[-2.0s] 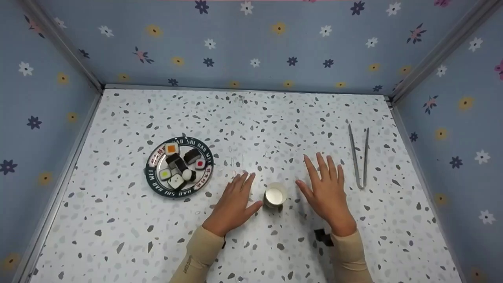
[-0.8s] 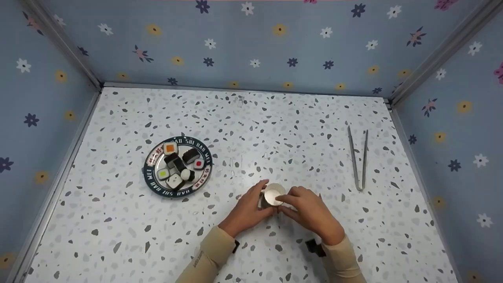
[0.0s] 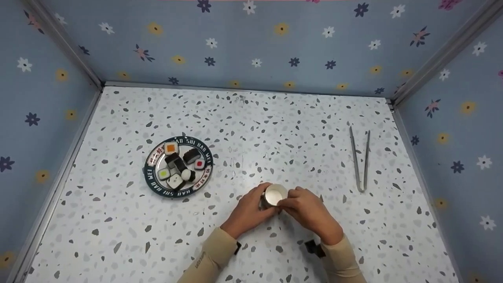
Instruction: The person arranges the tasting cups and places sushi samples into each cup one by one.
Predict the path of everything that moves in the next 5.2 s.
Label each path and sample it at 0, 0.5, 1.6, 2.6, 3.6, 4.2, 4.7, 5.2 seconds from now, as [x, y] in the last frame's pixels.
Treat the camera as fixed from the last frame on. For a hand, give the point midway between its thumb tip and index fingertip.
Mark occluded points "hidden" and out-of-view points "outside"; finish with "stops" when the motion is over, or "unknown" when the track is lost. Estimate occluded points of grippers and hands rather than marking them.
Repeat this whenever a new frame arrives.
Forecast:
small patterned paper cup: [276, 195] [276, 194] [279, 161] [253, 126] stops
right hand: [273, 204] [274, 204] [276, 169] [249, 132] [252, 131] [268, 148] [275, 168] [278, 189]

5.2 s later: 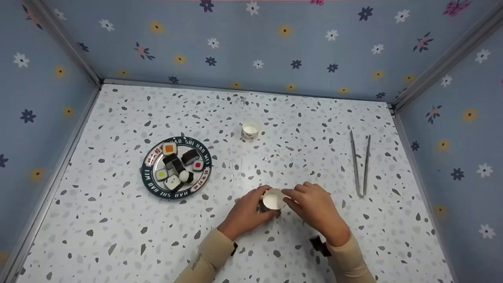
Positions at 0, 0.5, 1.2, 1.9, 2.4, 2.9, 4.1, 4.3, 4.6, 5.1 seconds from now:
small patterned paper cup: [273, 200] [274, 200] [274, 199] [276, 199] [282, 186] [279, 148] [270, 132] stops
right hand: [277, 193] [272, 206] [273, 207] [276, 206] [281, 194] [276, 154] [267, 135] [266, 135] [269, 134] [277, 154]

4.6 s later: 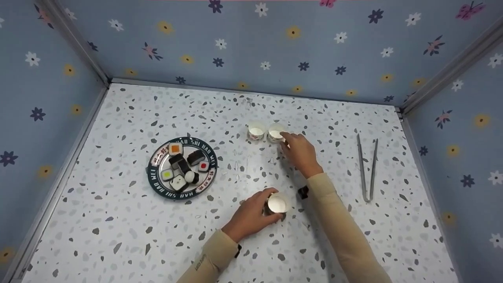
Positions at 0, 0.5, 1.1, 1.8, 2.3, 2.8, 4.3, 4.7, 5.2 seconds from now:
small patterned paper cup: [278, 204] [278, 204] [278, 204] [279, 203] [279, 204] [279, 203] [298, 162] [300, 143] [296, 138]
right hand: [275, 136] [283, 157] [285, 186] [278, 209] [278, 210] [278, 210] [296, 167] [297, 147] [293, 139]

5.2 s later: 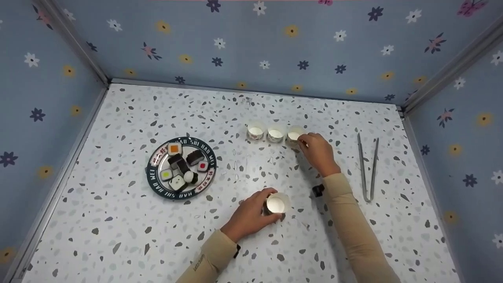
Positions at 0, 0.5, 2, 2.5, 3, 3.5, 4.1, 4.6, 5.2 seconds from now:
small patterned paper cup: [277, 204] [277, 204] [277, 204] [278, 203] [278, 203] [279, 202] [288, 188] [315, 152] [314, 138]
right hand: [292, 139] [293, 136] [283, 196] [277, 210] [278, 211] [278, 210] [289, 192] [311, 156] [309, 140]

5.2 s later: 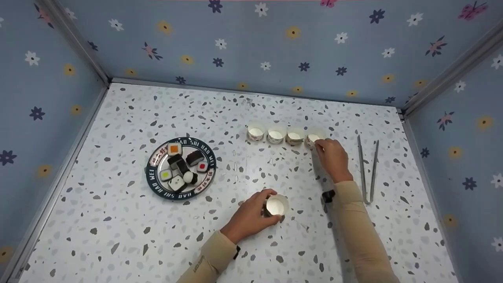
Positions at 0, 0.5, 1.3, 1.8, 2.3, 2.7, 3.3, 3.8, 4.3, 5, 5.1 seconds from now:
small patterned paper cup: [277, 206] [277, 206] [277, 206] [277, 206] [277, 205] [277, 205] [277, 204] [278, 204] [283, 185] [261, 153] [259, 152]
right hand: [310, 141] [308, 140] [303, 159] [284, 196] [276, 214] [277, 214] [277, 213] [277, 213] [281, 192] [258, 158] [256, 157]

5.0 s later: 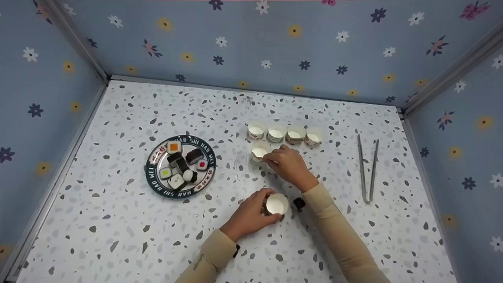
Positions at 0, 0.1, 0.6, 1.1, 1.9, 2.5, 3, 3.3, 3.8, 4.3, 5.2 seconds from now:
small patterned paper cup: [277, 204] [277, 204] [277, 204] [277, 204] [277, 204] [277, 204] [277, 204] [276, 203] [277, 202] [286, 177] [278, 151]
right hand: [258, 157] [256, 155] [253, 154] [258, 153] [280, 189] [276, 212] [276, 212] [277, 211] [277, 210] [284, 184] [275, 155]

